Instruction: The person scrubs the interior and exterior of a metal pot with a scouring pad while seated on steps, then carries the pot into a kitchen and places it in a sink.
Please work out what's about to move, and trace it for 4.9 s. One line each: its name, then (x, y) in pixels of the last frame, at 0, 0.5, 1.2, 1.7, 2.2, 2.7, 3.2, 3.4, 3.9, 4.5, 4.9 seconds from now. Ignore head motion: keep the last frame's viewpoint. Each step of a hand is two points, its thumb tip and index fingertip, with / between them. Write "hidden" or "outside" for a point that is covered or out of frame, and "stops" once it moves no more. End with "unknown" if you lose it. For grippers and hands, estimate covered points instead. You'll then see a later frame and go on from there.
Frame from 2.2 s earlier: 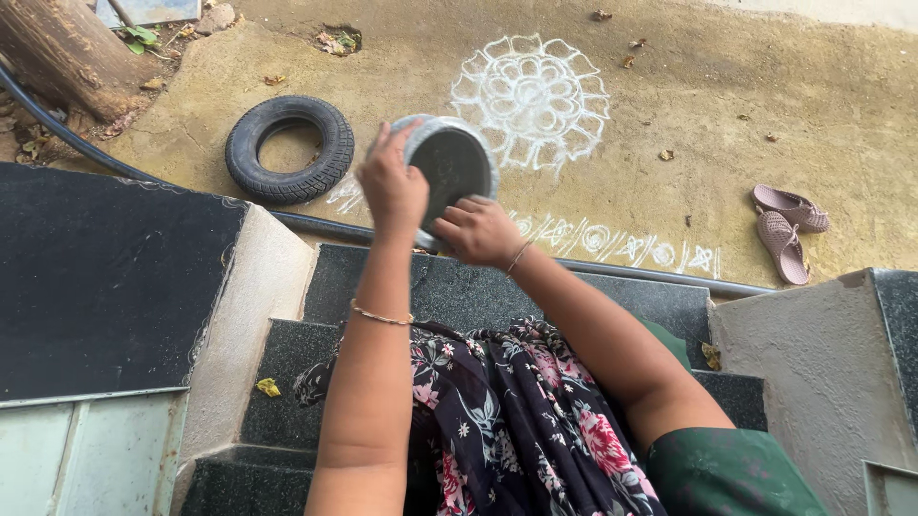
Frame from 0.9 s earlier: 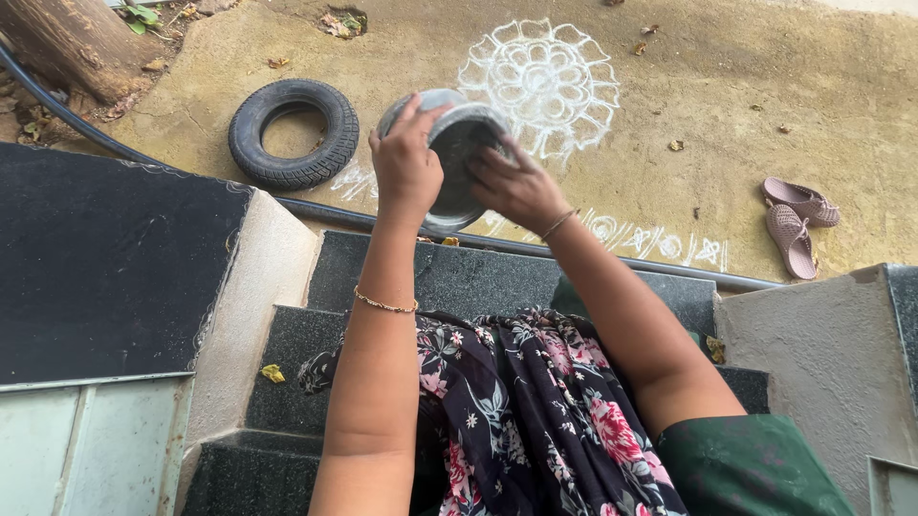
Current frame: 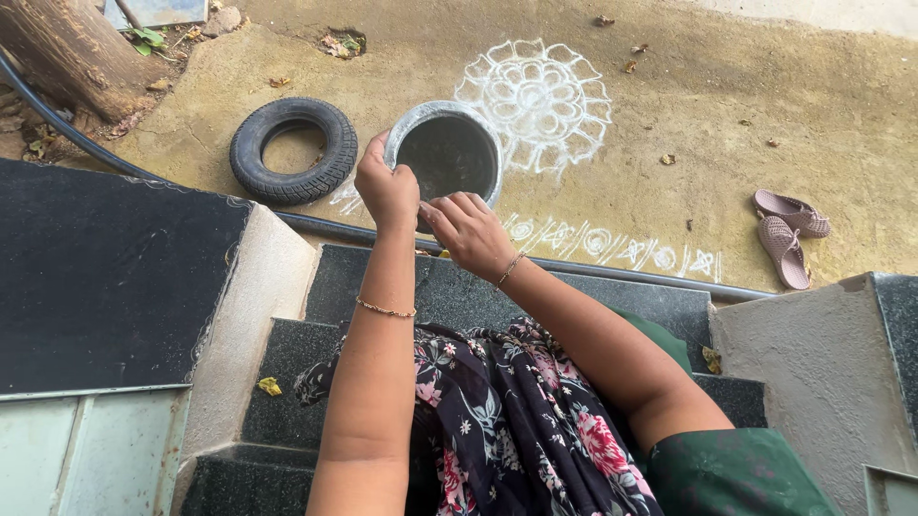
metal pot: (445, 159) (443, 160) (472, 152) (453, 160) (455, 163) (461, 161) (458, 160) (460, 162) (457, 160) (443, 150) (450, 154)
dark scouring pad: hidden hidden hidden hidden (435, 226) (437, 224) (436, 223) (437, 223) (434, 223) (417, 207) (430, 215)
left hand: (394, 169)/(390, 131) (397, 170)/(396, 133) (419, 162)/(415, 115) (403, 171)/(401, 129) (407, 173)/(402, 131) (413, 172)/(416, 120) (410, 173)/(413, 122) (412, 172)/(414, 123) (409, 169)/(406, 129) (395, 161)/(395, 109) (402, 162)/(407, 109)
right hand: (434, 228)/(424, 207) (434, 228)/(424, 207) (439, 217)/(436, 191) (440, 221)/(432, 209) (442, 226)/(438, 214) (443, 225)/(439, 207) (444, 223)/(438, 206) (441, 225)/(438, 208) (440, 222)/(438, 208) (427, 215)/(418, 196) (439, 222)/(423, 199)

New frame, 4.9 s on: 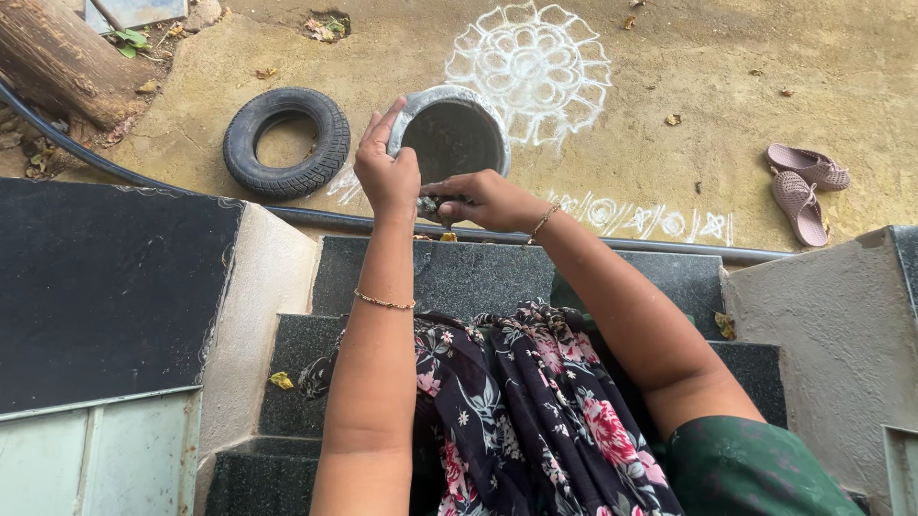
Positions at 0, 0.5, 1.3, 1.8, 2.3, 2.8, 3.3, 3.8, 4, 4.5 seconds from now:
left hand: (400, 156)/(401, 100) (401, 158)/(401, 103) (402, 159)/(403, 106) (399, 163)/(398, 109) (401, 166)/(392, 110) (398, 162)/(389, 122) (403, 169)/(394, 126) (401, 170)/(391, 126) (400, 169)/(390, 124) (429, 169)/(396, 117)
right hand: (443, 214)/(425, 192) (444, 221)/(429, 195) (443, 229)/(427, 198) (440, 234)/(426, 198) (436, 220)/(430, 192) (431, 212)/(429, 192) (434, 217)/(429, 196) (433, 217)/(428, 196) (433, 216)/(428, 195) (443, 217)/(440, 195)

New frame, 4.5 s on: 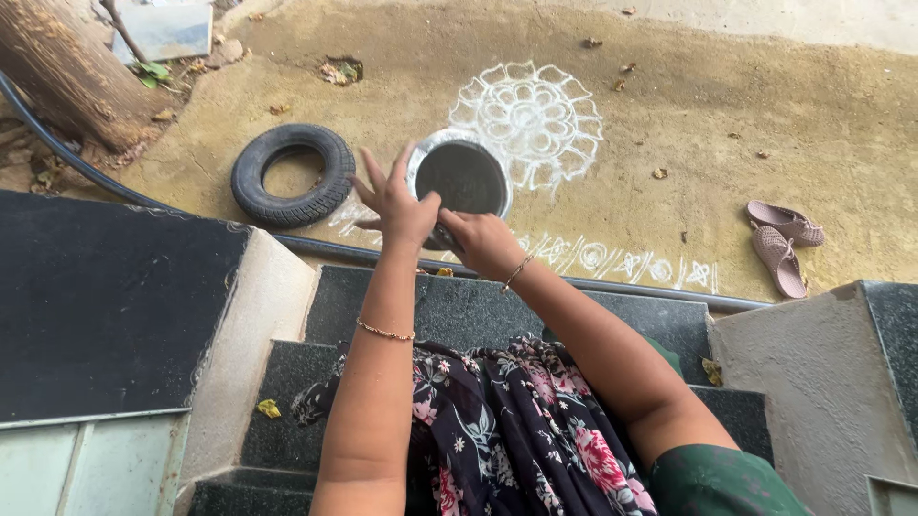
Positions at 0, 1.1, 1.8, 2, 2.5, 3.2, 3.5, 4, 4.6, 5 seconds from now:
metal pot: (458, 179) (460, 180) (459, 181) (456, 180) (450, 180) (444, 192) (458, 193) (428, 183) (443, 189) (461, 197)
dark scouring pad: (443, 236) hidden hidden (441, 238) (436, 241) (469, 196) (439, 252) (437, 224) (420, 189) hidden
left hand: (434, 197)/(406, 149) (445, 175)/(397, 122) (459, 180)/(410, 124) (436, 170)/(378, 132) (407, 186)/(407, 143) (398, 191)/(414, 147) (415, 195)/(429, 152) (372, 191)/(372, 154) (395, 192)/(405, 147) (414, 199)/(425, 156)
right hand: (445, 243)/(443, 222) (451, 243)/(439, 218) (446, 245)/(445, 228) (446, 240)/(441, 222) (441, 242)/(436, 226) (469, 226)/(465, 225) (438, 269)/(434, 239) (454, 233)/(431, 227) (431, 238)/(429, 198) (430, 246)/(434, 236)

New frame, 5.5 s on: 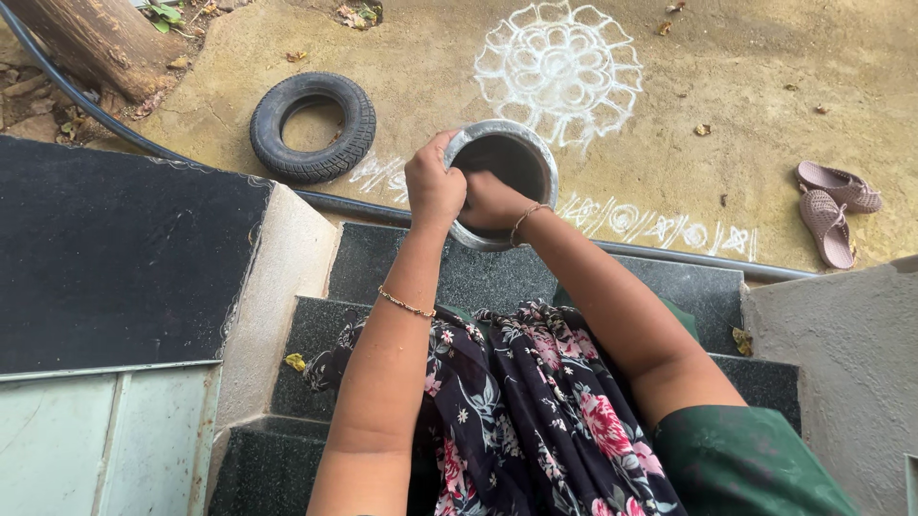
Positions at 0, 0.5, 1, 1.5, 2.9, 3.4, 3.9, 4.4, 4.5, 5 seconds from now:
metal pot: (498, 179) (492, 176) (497, 175) (504, 171) (470, 135) (486, 128) (472, 154) (479, 157) (480, 158) (489, 140)
dark scouring pad: hidden hidden hidden hidden (450, 185) (476, 169) (500, 155) hidden hidden hidden
left hand: (445, 167)/(460, 129) (440, 166)/(453, 127) (442, 163)/(455, 125) (453, 165)/(464, 126) (417, 147)/(412, 106) (443, 150)/(423, 109) (444, 150)/(463, 106) (438, 145)/(457, 99) (444, 148)/(465, 101) (460, 148)/(466, 99)
right hand: (456, 209)/(458, 196) (456, 196)/(452, 183) (473, 191)/(476, 190) (454, 207)/(459, 201) (475, 203)/(455, 181) (478, 183)/(468, 153) (491, 190)/(483, 181) (475, 216)/(474, 206) (485, 216)/(477, 205) (473, 220)/(467, 198)

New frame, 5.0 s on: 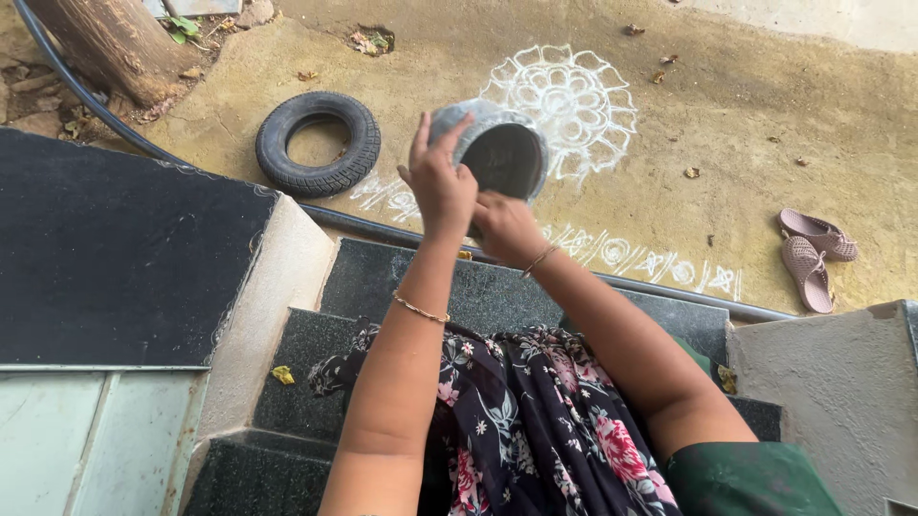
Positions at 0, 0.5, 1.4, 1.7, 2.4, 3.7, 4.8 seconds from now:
left hand: (463, 164)/(471, 118) (465, 169)/(482, 128) (463, 174)/(465, 129) (459, 169)/(477, 130) (460, 154)/(467, 109) (466, 161)/(471, 120) (428, 154)/(443, 105)
right hand: (469, 234)/(465, 212) (461, 243)/(470, 225) (458, 224)/(465, 208) (496, 218)/(486, 211) (483, 225)/(479, 208) (467, 226)/(467, 215) (510, 207)/(506, 206)

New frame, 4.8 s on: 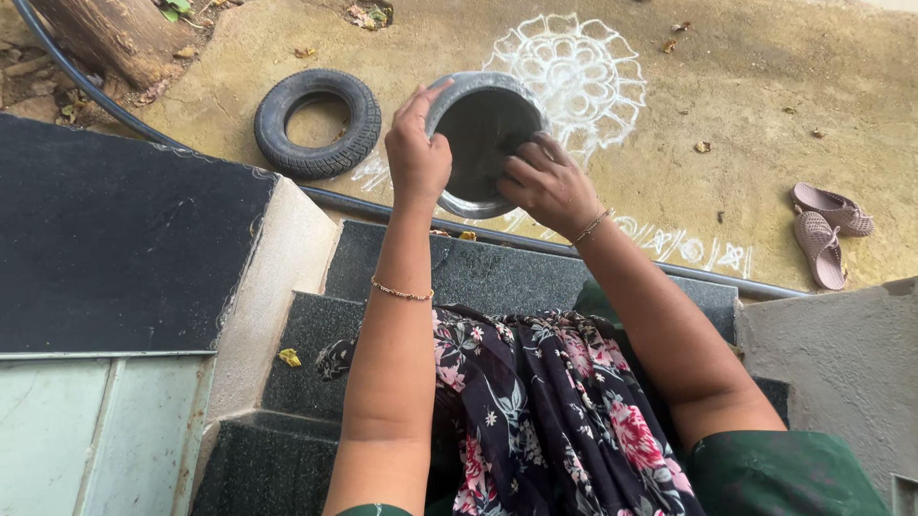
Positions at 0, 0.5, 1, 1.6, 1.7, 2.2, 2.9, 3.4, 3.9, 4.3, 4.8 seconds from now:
metal pot: (482, 143) (477, 126) (498, 115) (465, 129) (473, 141) (486, 173) (458, 123) (459, 117) (512, 189) (515, 180) (519, 151)
dark scouring pad: (516, 149) (464, 176) (490, 145) (518, 112) (536, 108) (482, 123) (509, 148) (511, 134) (477, 139) (479, 143) (455, 158)
left hand: (428, 135)/(442, 82) (429, 134)/(422, 82) (447, 147)/(425, 91) (421, 151)/(414, 91) (425, 153)/(421, 93) (458, 159)/(459, 124) (420, 151)/(403, 99) (418, 141)/(392, 92) (471, 173)/(474, 149) (472, 172)/(479, 144) (428, 115)/(468, 97)
right hand: (513, 189)/(509, 188) (484, 199)/(469, 181) (480, 191)/(474, 177) (525, 137)/(523, 111) (533, 129)/(538, 105) (492, 154)/(474, 118) (516, 177)/(504, 147) (517, 153)/(507, 127) (492, 175)/(468, 147) (492, 163)/(477, 127) (453, 211)/(445, 157)

